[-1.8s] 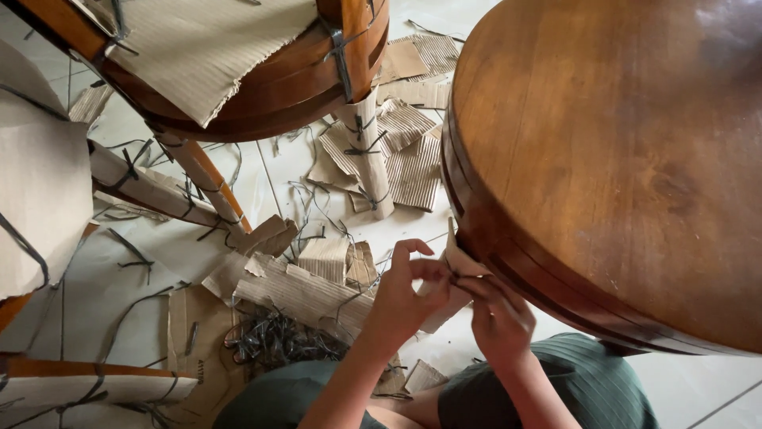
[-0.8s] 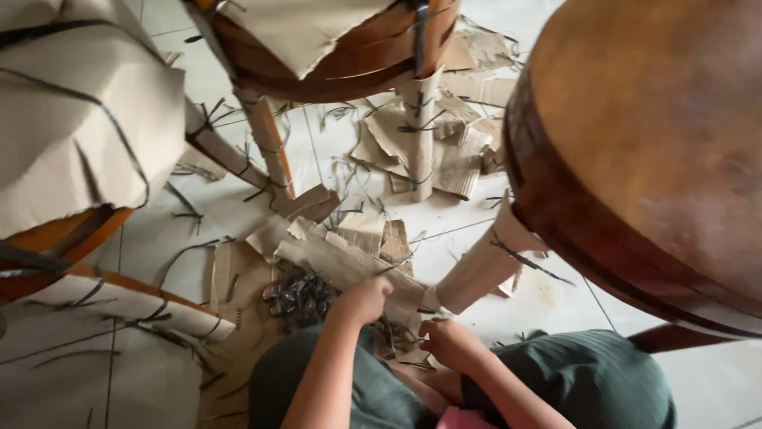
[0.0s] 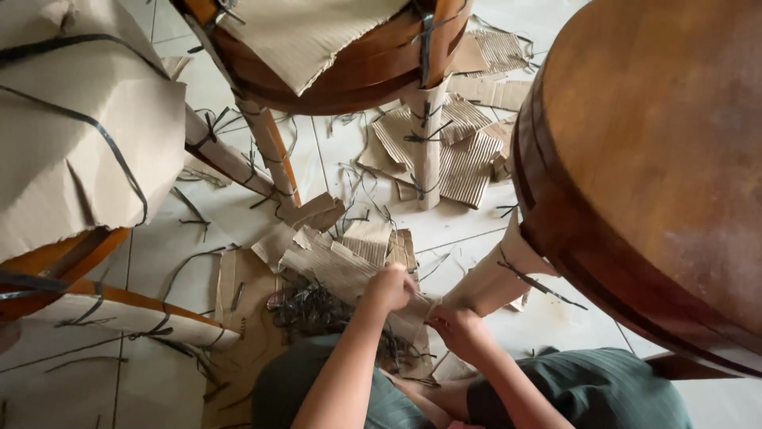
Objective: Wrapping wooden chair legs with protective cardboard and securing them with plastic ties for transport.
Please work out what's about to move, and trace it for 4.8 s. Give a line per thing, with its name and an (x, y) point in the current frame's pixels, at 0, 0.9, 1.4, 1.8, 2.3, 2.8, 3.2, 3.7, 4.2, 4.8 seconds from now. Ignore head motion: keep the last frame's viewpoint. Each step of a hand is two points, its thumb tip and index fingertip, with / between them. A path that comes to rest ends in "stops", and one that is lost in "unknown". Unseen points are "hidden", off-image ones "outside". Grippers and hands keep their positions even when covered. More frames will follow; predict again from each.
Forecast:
black plastic tie: (421, 298) (426, 296) (456, 274) (445, 282) (498, 300) hidden hidden hidden (487, 299) (512, 303)
left hand: (407, 292)/(417, 296) (417, 298)/(424, 301) (440, 302)/(458, 279) (441, 271)/(442, 260) (447, 287)/(455, 279) (444, 288)/(442, 266) (454, 278)/(444, 253) (459, 274)/(467, 267) (455, 301)/(470, 305) (487, 311)/(513, 302)
right hand: (429, 321)/(431, 322) (434, 321)/(428, 316) (440, 306)/(432, 300) (457, 313)/(454, 317) (551, 318)/(548, 318) (597, 302)/(600, 315) (553, 282)/(555, 295) (527, 262)/(528, 275) (511, 294)/(512, 293) (504, 321)/(506, 325)

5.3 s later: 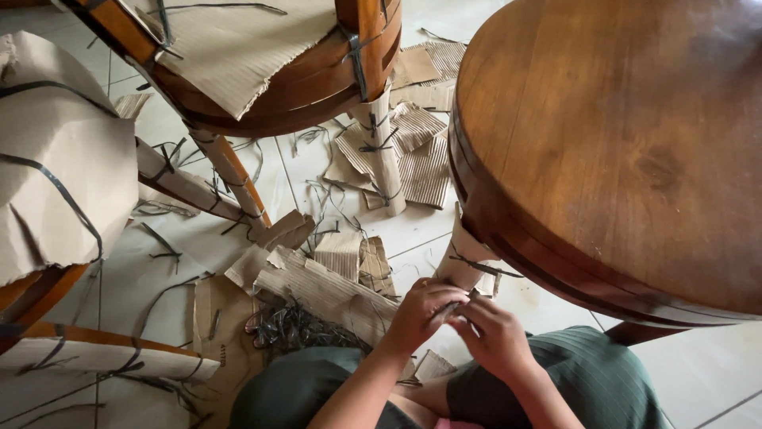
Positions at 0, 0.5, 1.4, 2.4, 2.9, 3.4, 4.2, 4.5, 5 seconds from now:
black plastic tie: (457, 305) (460, 295) (448, 291) (451, 301) (454, 310) (451, 310) (452, 314) (449, 314) (443, 304)
left hand: (454, 304)/(467, 296) (452, 296)/(459, 294) (450, 295)/(452, 292) (446, 306)/(452, 305) (450, 310)/(455, 307) (452, 313)/(450, 309) (448, 315)/(450, 315) (448, 318)/(448, 316) (446, 310)/(440, 304)
right hand: (453, 317)/(455, 316) (466, 299)/(464, 296) (456, 295)/(455, 296) (459, 290)/(455, 291) (460, 297)/(454, 292) (458, 301)/(447, 297) (454, 301)/(451, 297) (454, 299)/(454, 302) (468, 295)/(469, 298)

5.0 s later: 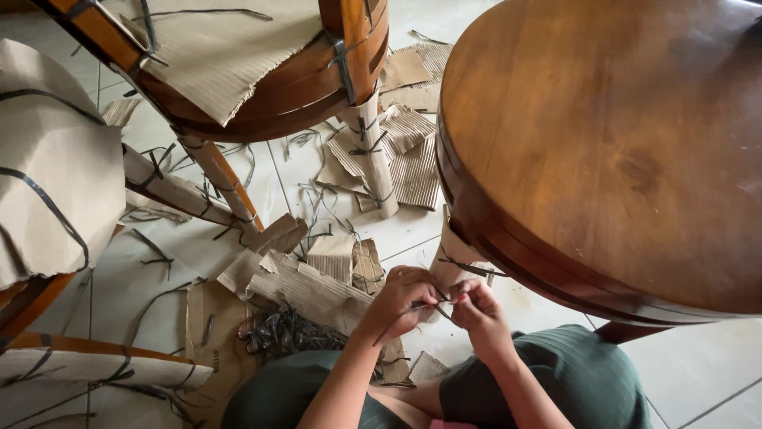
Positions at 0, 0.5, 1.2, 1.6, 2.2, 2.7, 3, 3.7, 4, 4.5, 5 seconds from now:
black plastic tie: (436, 304) (430, 294) (455, 294) (453, 290) (450, 290) (449, 296) (447, 293) (444, 292) stops
left hand: (439, 310)/(433, 304) (420, 294)/(421, 293) (452, 296)/(450, 292) (450, 300)/(454, 291) (443, 298)/(450, 298) (442, 298)/(448, 294) (441, 291)/(444, 288) (435, 289)/(440, 286) (436, 287)/(437, 282) (441, 300)/(444, 281) (439, 298)/(434, 280)
right hand: (461, 294)/(462, 297) (471, 283)/(471, 279) (463, 304)/(459, 309) (457, 301)/(451, 304) (461, 294)/(454, 292) (449, 299)/(449, 294) stops

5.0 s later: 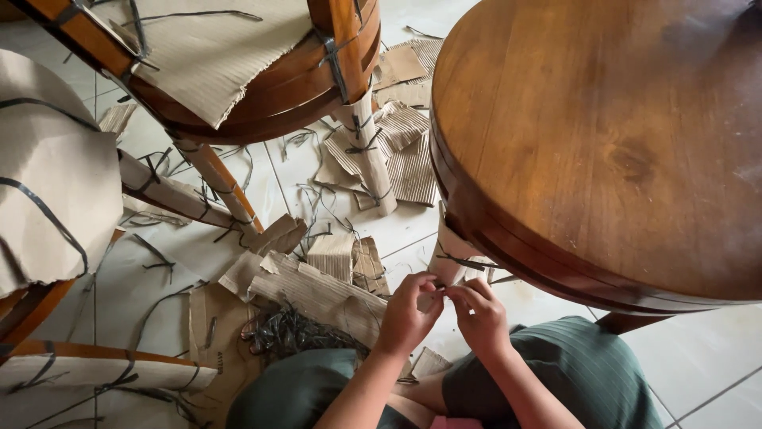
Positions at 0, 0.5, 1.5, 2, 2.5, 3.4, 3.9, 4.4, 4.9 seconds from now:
black plastic tie: hidden hidden hidden hidden hidden (383, 329) (376, 322) (421, 303) (445, 322)
left hand: (440, 295)/(435, 277) (440, 294)/(423, 272) (436, 295)/(425, 268) (434, 288)/(424, 267) (394, 363)/(393, 333) (338, 302)/(348, 290) (359, 301)/(362, 289) (400, 312)/(406, 318) (418, 313)/(420, 329)
right hand: (456, 293)/(449, 292) (446, 297)/(446, 297) (452, 292)/(449, 297) (462, 279)/(460, 283) (456, 340)/(458, 332) (400, 338)/(397, 328) (386, 337)/(392, 333) (445, 294)/(439, 299) (462, 337)/(465, 337)

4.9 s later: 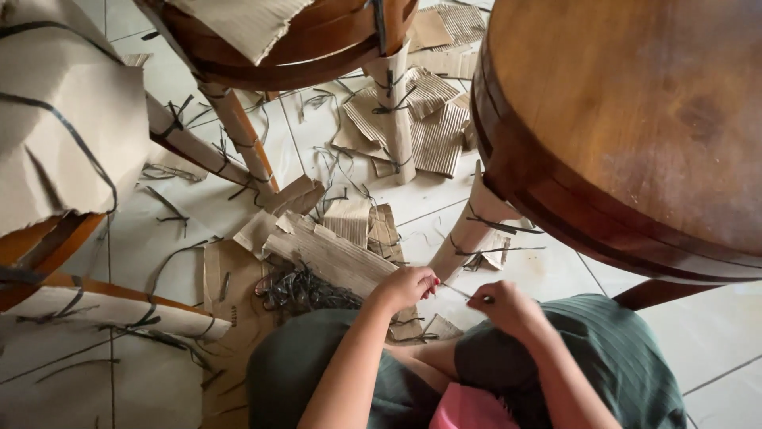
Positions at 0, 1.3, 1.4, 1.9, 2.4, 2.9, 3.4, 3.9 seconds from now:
black plastic tie: (456, 290) (462, 262) (455, 262) (446, 275) (452, 282) (452, 271) (444, 277) (433, 275)
left hand: (431, 277)/(432, 294) (434, 259)/(434, 246) (433, 262)/(436, 253) (423, 278)/(429, 282) (446, 293)/(442, 295) (449, 285)/(453, 288) (442, 279)/(446, 270) (431, 262)/(436, 264)
right hand: (472, 304)/(475, 305) (487, 260)/(485, 256) (485, 264)/(483, 259) (458, 282)/(457, 282) (459, 299)/(456, 300) (448, 289)/(445, 283) (444, 281)/(451, 282) (439, 286)/(435, 288)

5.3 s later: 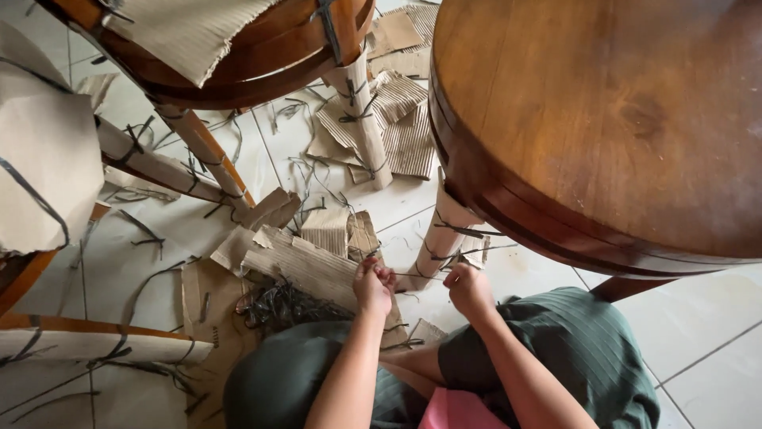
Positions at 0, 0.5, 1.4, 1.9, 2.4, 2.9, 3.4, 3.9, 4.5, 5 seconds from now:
black plastic tie: (419, 276) (422, 277) (431, 291) (426, 286) (426, 287) (424, 284) (418, 287) stops
left hand: (375, 264)/(375, 259) (401, 266)/(408, 282) (430, 284)/(426, 285) (433, 284)/(426, 284) (427, 286)/(425, 286) (428, 288)/(420, 281) (424, 291)/(419, 282) (423, 287)/(419, 284) (420, 286)/(416, 285) (404, 279)/(405, 277)
right hand: (450, 282)/(446, 284) (451, 275)/(450, 278) (438, 303)/(433, 308) (428, 301)/(426, 312) (431, 285)/(436, 281) (430, 285)/(422, 281) (421, 289)/(421, 282) (419, 289)/(426, 288) (418, 286)/(420, 286) (426, 290)/(427, 289)

